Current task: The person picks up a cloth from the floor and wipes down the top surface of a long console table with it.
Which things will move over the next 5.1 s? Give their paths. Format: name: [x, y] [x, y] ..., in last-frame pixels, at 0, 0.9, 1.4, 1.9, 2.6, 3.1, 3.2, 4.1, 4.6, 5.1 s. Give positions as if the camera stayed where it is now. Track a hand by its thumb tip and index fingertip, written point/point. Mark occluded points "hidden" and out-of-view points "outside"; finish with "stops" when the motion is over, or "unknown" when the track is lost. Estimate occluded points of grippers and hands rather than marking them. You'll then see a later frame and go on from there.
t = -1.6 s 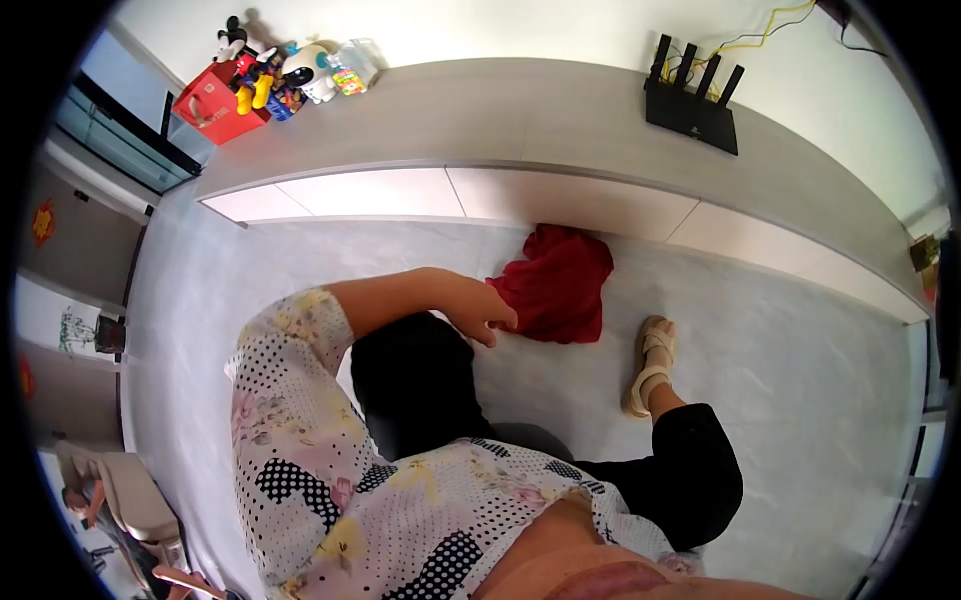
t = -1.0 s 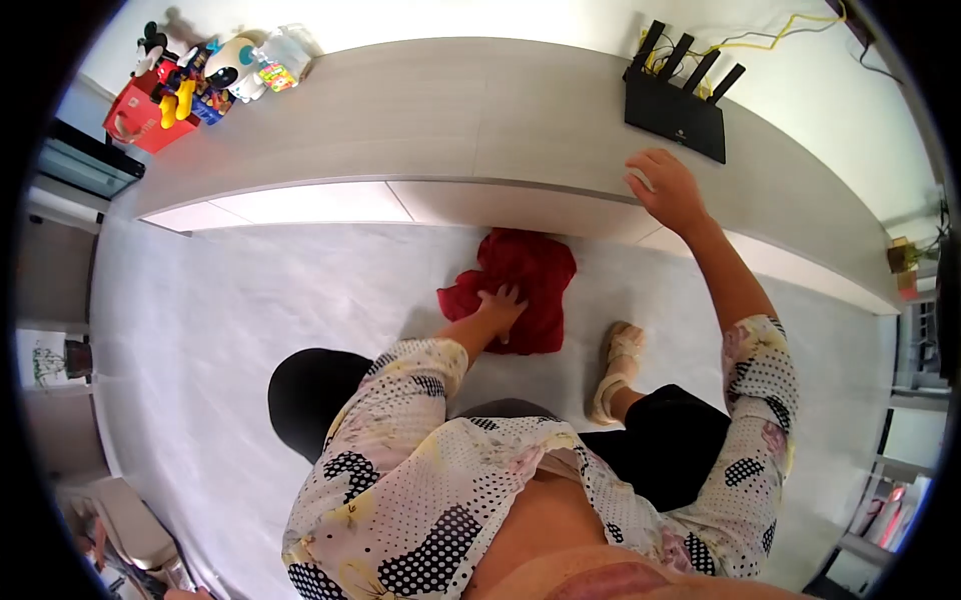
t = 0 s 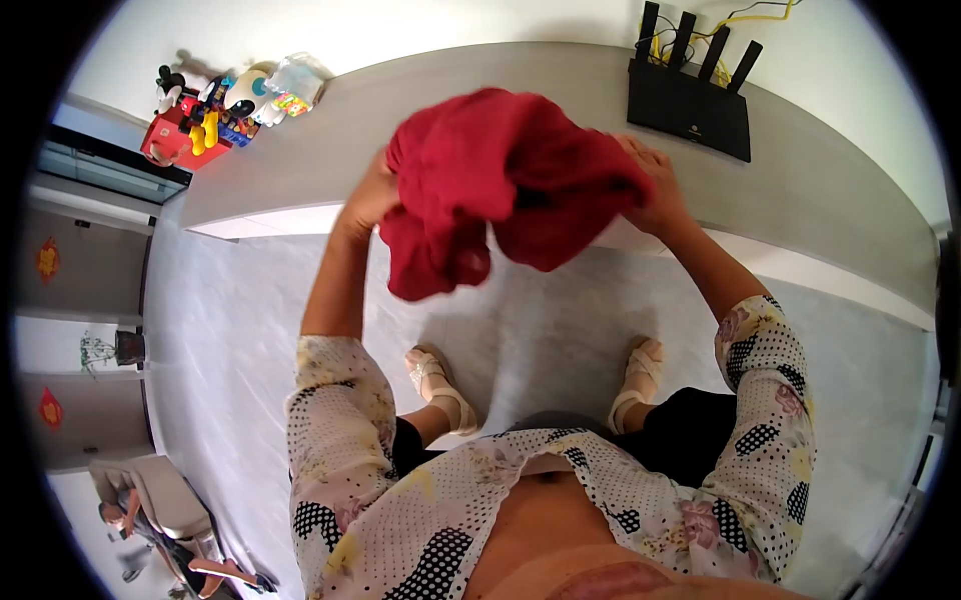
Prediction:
red cloth: [495, 183] [450, 79] [351, 172] [563, 188] [492, 80] [544, 159] [532, 190] [453, 227] [593, 223] [586, 161]
left hand: [441, 179]/[437, 133] [430, 79]/[433, 63] [333, 179]/[327, 161] [544, 198]/[545, 164] [483, 80]/[495, 47] [535, 160]/[559, 144] [523, 192]/[541, 173] [445, 207]/[433, 206] [579, 226]/[571, 199] [573, 167]/[586, 152]
right hand: [611, 180]/[611, 145] [610, 182]/[608, 151] [606, 180]/[605, 150] [614, 183]/[611, 152] [617, 182]/[616, 154] [620, 183]/[619, 151] [620, 178]/[619, 150] [623, 164]/[621, 141] [607, 168]/[606, 148] [700, 172]/[710, 149]

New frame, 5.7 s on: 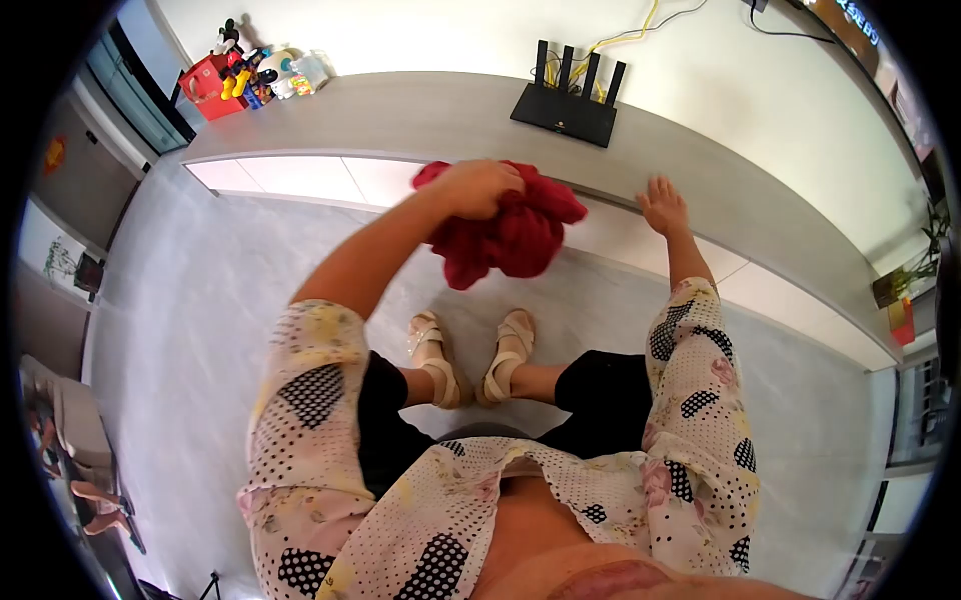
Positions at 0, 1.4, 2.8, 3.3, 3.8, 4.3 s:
red cloth: [503, 222] [454, 119] [573, 245] [589, 236] [565, 182] [604, 214]
left hand: [489, 202]/[517, 194] [456, 112]/[476, 104] [575, 242]/[598, 225] [603, 211]/[614, 192] [567, 183]/[577, 130] [522, 218]/[535, 182]

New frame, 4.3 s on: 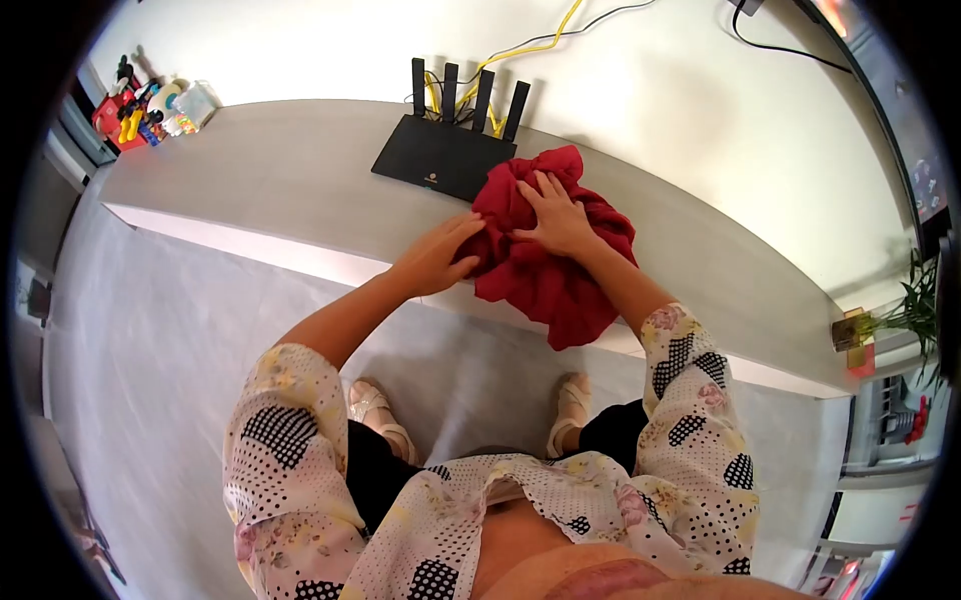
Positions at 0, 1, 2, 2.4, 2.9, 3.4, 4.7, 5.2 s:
red cloth: [553, 244] [596, 198] [594, 306] [463, 264] [381, 237] [552, 335] [578, 269] [665, 290]
left hand: [474, 261]/[484, 223] [470, 289]/[489, 266] [423, 314]/[427, 292] [400, 350]/[408, 338] [411, 362]/[418, 352] [401, 378]/[407, 368] [379, 351]/[382, 340] [412, 336]/[417, 325]
right hand: [518, 235]/[523, 183] [565, 173]/[565, 136] [593, 309]/[586, 260] [447, 267]/[419, 242] [347, 254]/[340, 248] [533, 346]/[530, 345] [572, 260]/[559, 240] [670, 279]/[668, 252]

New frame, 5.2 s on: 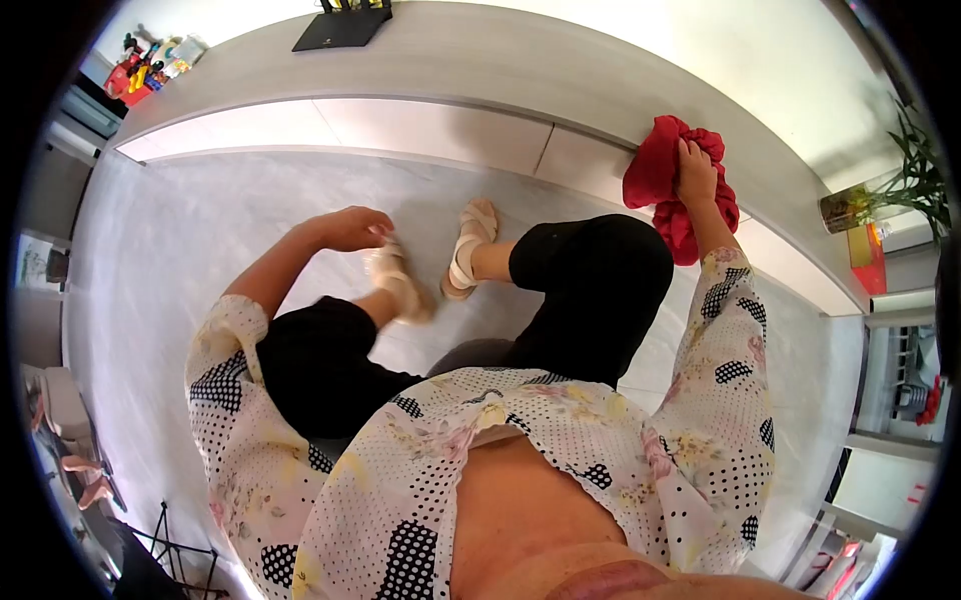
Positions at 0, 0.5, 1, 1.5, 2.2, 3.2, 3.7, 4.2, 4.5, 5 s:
red cloth: [679, 183] [659, 173] [606, 163] [484, 79] [599, 70] [671, 185] [522, 207] [464, 167] [460, 193] [343, 208]
left hand: [381, 243]/[388, 230] [480, 230]/[491, 217] [527, 224]/[548, 201] [451, 144]/[434, 105] [429, 174]/[429, 122] [396, 139]/[385, 108] [421, 138]/[414, 110] [428, 125]/[480, 128] [446, 123]/[482, 132] [325, 196]/[324, 183]
right hand: [684, 172]/[682, 140] [654, 142]/[644, 120] [609, 120]/[597, 90] [478, 50]/[454, 1] [582, 43]/[579, 11] [663, 167]/[672, 124] [497, 155]/[481, 112] [481, 137]/[483, 85] [456, 182]/[466, 98] [609, 151]/[609, 110]

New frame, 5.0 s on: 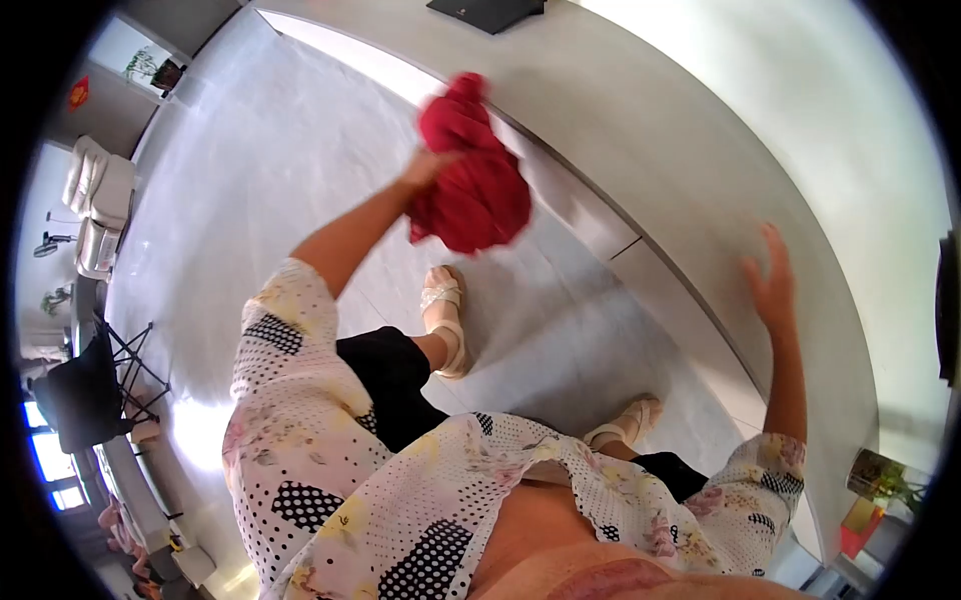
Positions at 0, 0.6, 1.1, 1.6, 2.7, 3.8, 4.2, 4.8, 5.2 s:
red cloth: [468, 172] [427, 140] [596, 300] [567, 216] [766, 292] [608, 120] [619, 127] [790, 292] [794, 312]
left hand: [460, 150]/[461, 137] [416, 113]/[428, 113] [587, 274]/[601, 275] [574, 200]/[569, 185] [770, 316]/[789, 292] [632, 117]/[619, 69] [661, 137]/[654, 95] [786, 330]/[812, 313] [788, 344]/[823, 330]
right hand: [747, 265]/[765, 227] [780, 325]/[798, 303] [772, 305]/[792, 286] [767, 279]/[784, 267] [810, 403]/[823, 396] [801, 388]/[821, 380] [778, 408]/[804, 395] [822, 384]/[824, 377] [824, 372]/[825, 365]

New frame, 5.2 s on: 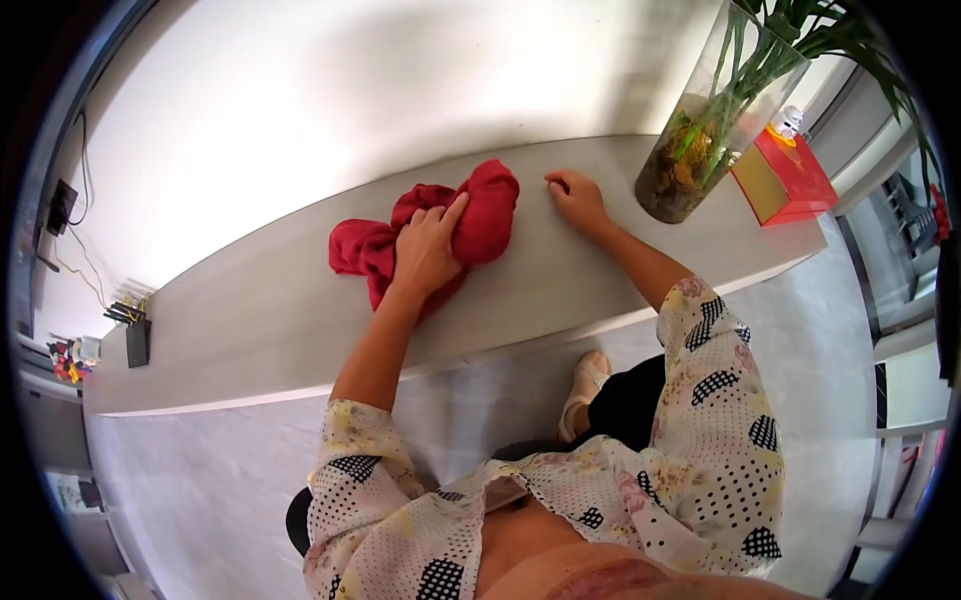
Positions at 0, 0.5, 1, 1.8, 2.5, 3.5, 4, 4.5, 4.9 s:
red cloth: [428, 232] [456, 161] [436, 310] [270, 276] [467, 211] [264, 351] [499, 300] [337, 395] [278, 387]
left hand: [465, 245]/[468, 195] [500, 156]/[501, 144] [476, 318]/[476, 283] [271, 261]/[261, 242] [503, 244]/[504, 198] [272, 325]/[238, 338] [518, 312]/[502, 292] [332, 398]/[311, 403] [264, 384]/[264, 378]
right hand: [553, 183]/[551, 176] [550, 188]/[544, 182] [554, 180]/[548, 175] [567, 210]/[560, 202] [576, 209]/[571, 203] [576, 212]/[572, 191] [563, 201]/[562, 175] [560, 205]/[559, 179] [571, 218]/[566, 192]

